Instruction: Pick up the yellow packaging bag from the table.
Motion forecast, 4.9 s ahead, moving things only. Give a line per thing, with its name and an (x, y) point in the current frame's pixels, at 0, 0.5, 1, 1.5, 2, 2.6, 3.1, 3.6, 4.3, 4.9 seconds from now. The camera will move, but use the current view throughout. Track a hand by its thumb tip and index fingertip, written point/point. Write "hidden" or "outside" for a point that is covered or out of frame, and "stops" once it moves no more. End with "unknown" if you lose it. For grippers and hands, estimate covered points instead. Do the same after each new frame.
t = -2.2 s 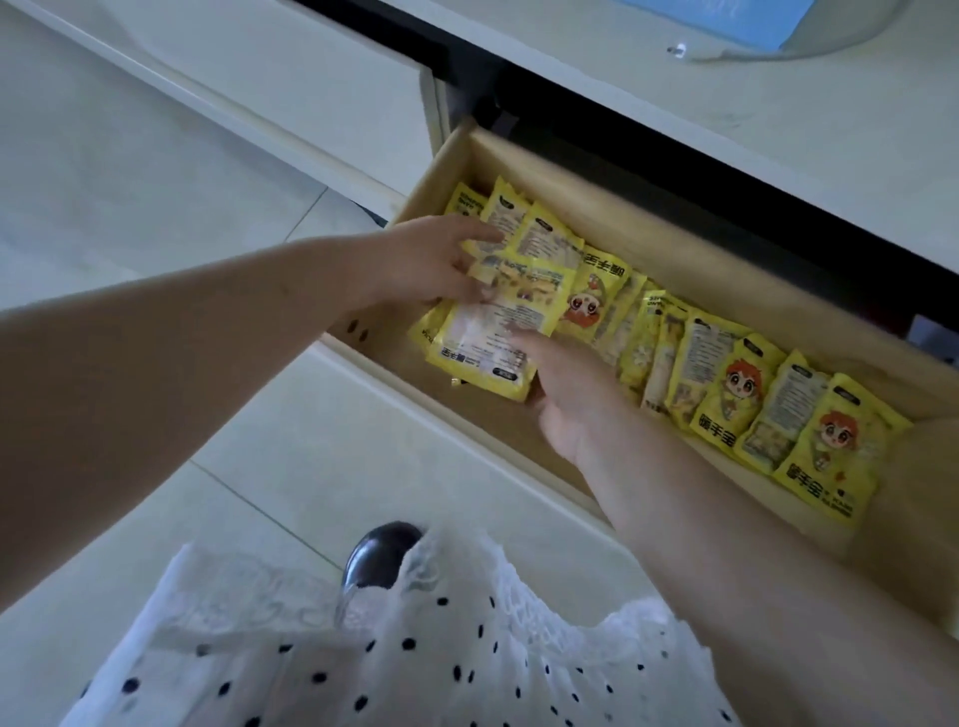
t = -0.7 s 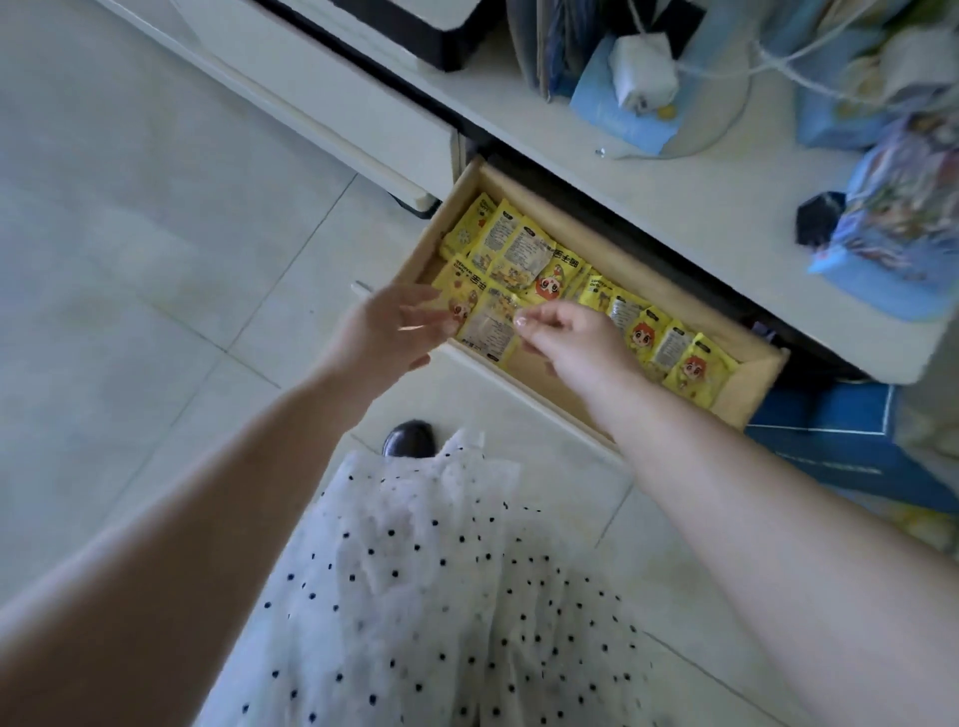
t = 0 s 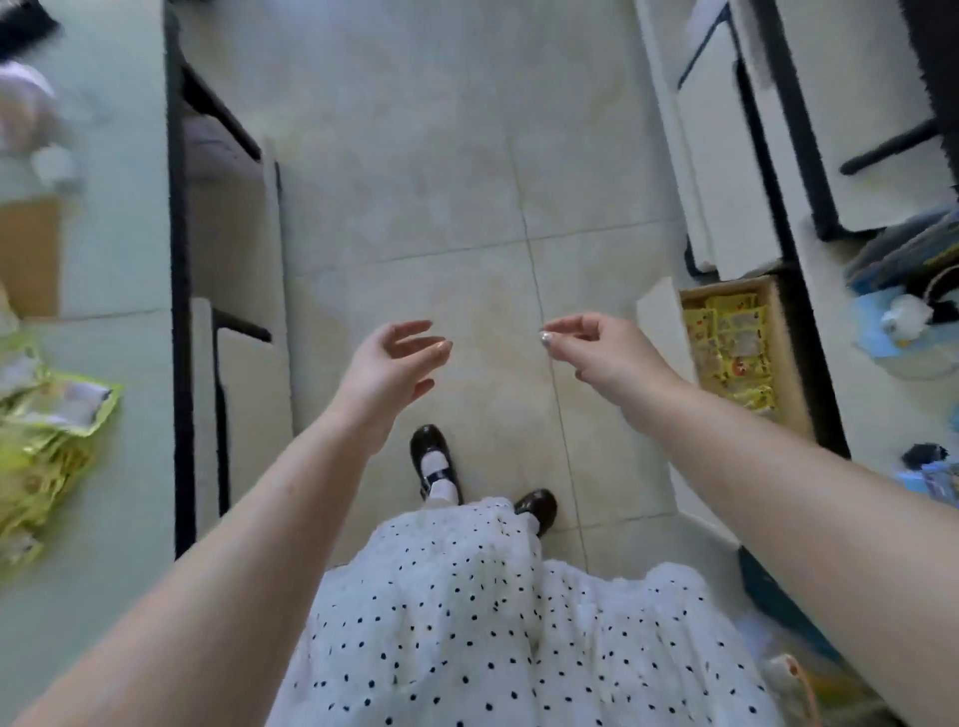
bunch of yellow printed-back packets: (67, 405) (67, 405) (67, 405) (72, 402) (37, 375) (13, 380) outside outside outside outside
left hand: (449, 342)/(436, 320) outside outside (4, 476)/outside outside outside outside outside outside outside
right hand: (540, 332)/(539, 329) (25, 420)/(37, 416) (33, 404)/(61, 382) (59, 417)/(58, 362) (40, 377)/(7, 351) (18, 372)/(5, 363) outside outside outside outside/(1, 297)

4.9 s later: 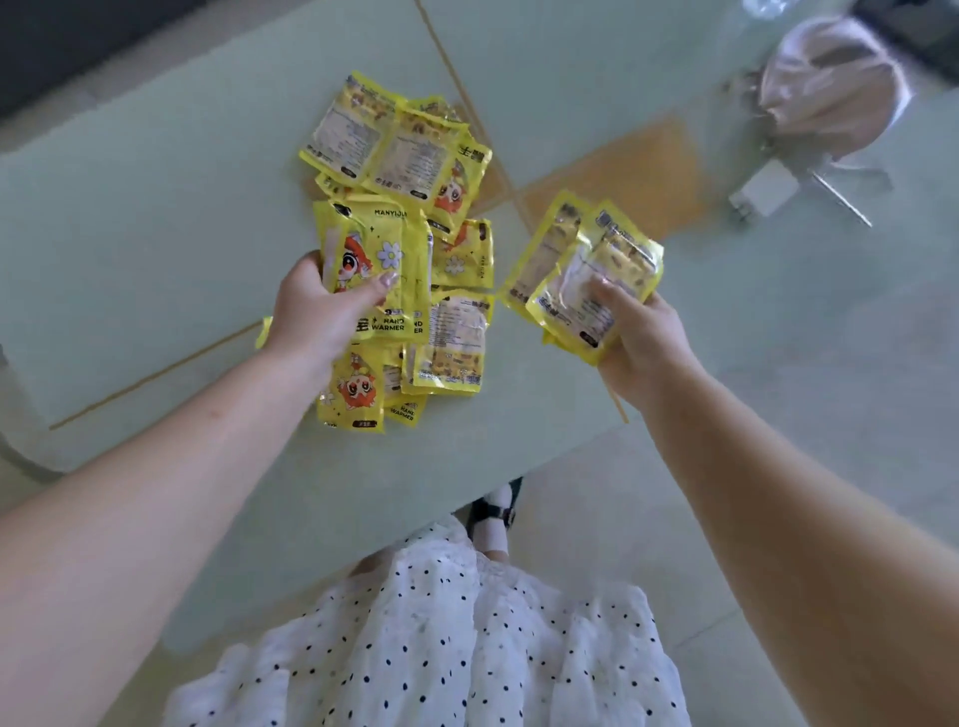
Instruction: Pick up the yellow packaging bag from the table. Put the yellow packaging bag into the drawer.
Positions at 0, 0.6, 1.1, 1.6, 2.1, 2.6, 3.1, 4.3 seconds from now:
bunch of yellow cartoon packets: (373, 270) (724, 628) outside outside outside outside stops
bunch of yellow printed-back packets: (587, 279) outside outside outside outside outside outside outside
left hand: (396, 266)/(353, 251) (720, 628)/(710, 581) outside outside outside outside outside outside
right hand: (584, 288)/(585, 272) outside outside outside outside outside outside outside

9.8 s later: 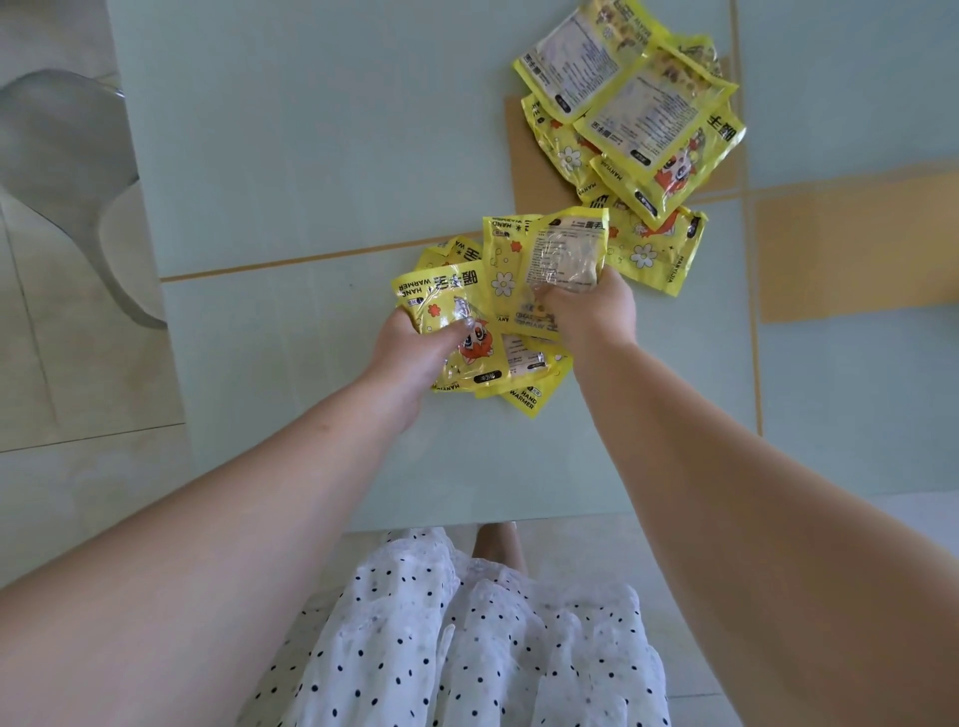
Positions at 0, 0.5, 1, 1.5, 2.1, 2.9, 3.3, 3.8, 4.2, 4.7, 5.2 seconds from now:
bunch of yellow cartoon packets: (454, 327) (463, 324) (472, 376) (555, 607) outside outside outside outside outside outside outside
bunch of yellow printed-back packets: (550, 270) (563, 272) (654, 439) outside outside outside outside outside outside stops
left hand: (474, 320)/(456, 304) (483, 316)/(464, 300) (493, 394)/(476, 361) (571, 660)/(572, 636) outside outside outside outside outside outside outside
right hand: (537, 278)/(561, 274) (543, 273)/(569, 255) (641, 427)/(666, 418) outside outside outside outside outside outside outside outside

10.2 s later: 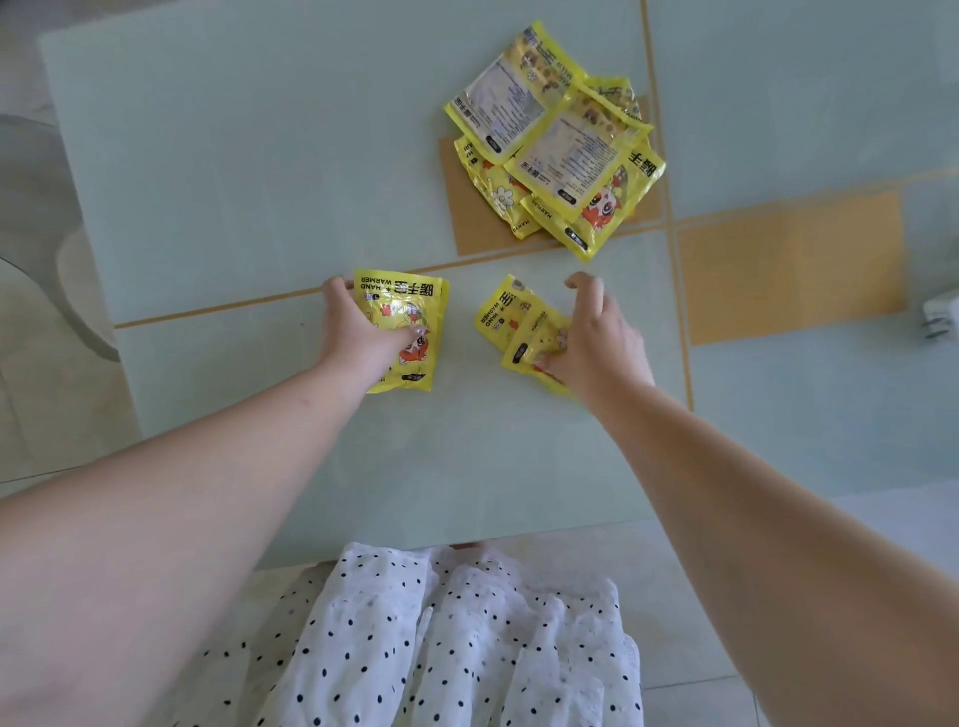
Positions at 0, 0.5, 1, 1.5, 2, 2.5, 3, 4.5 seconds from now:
bunch of yellow hand-warmer packets: (399, 330) (468, 88) (497, 87) (459, 95) (444, 333) (496, 631) outside outside
bunch of yellow hand-warmer packets: (532, 334) (599, 193) (575, 181) (574, 186) (572, 433) outside outside outside
left hand: (421, 325)/(369, 296) (508, 96)/(473, 82) (516, 89)/(471, 51) (484, 89)/(450, 69) (466, 334)/(452, 312) (524, 667)/(518, 604) outside outside
right hand: (536, 356)/(568, 287) (593, 171)/(593, 189) (557, 172)/(567, 180) (564, 171)/(594, 176) (571, 409)/(579, 394) outside outside outside

